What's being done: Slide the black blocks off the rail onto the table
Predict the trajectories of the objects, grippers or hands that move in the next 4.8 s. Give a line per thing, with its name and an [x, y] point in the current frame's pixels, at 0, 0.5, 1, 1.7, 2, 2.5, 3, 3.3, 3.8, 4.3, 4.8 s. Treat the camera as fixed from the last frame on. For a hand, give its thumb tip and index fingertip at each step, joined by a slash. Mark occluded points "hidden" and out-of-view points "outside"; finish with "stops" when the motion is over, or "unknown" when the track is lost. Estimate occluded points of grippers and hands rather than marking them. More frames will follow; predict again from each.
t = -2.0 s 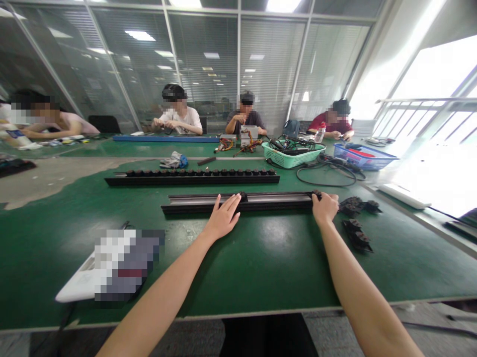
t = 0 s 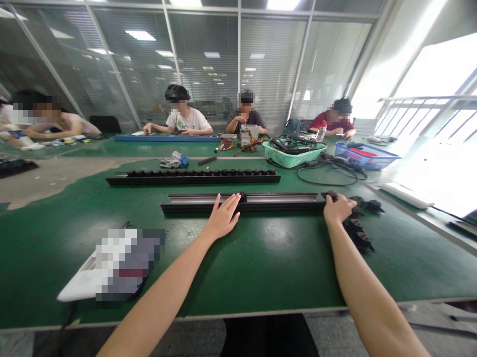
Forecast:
right hand: [329, 197]/[334, 195] [329, 197]/[336, 196] [332, 198]/[331, 195] [320, 191]/[322, 197] [321, 189]/[330, 197] [284, 194]/[291, 181] [247, 212]/[248, 194] [247, 210]/[244, 191] [246, 210]/[242, 195] [248, 209]/[242, 197] [257, 207]/[244, 196]

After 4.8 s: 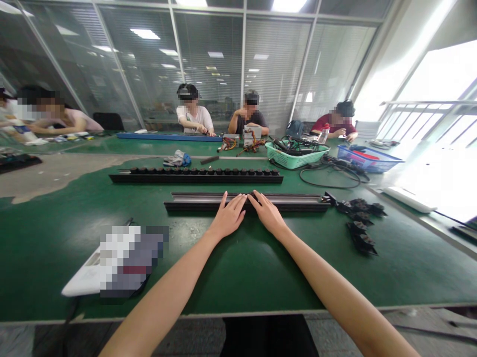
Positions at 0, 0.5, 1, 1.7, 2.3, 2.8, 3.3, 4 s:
black plastic block: [250, 197] [253, 197] [257, 197] [260, 197] [261, 197] stops
right hand: [259, 207]/[247, 196] [258, 206]/[249, 195] [260, 204]/[253, 196] stops

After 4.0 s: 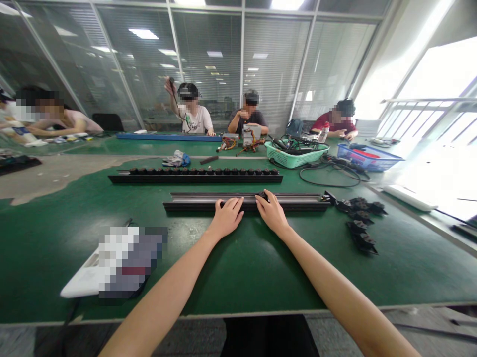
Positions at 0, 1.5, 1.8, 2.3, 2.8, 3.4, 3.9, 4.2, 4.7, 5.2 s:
black plastic block: [264, 196] [267, 197] [268, 197] [270, 197] [272, 197] [274, 196] [275, 197] [276, 196] stops
right hand: [258, 202]/[255, 197] [263, 202]/[258, 197] [263, 201]/[259, 197] [266, 200]/[261, 198] [267, 200]/[263, 198] [271, 198]/[265, 193] [272, 198]/[266, 195] [273, 197]/[267, 194] stops

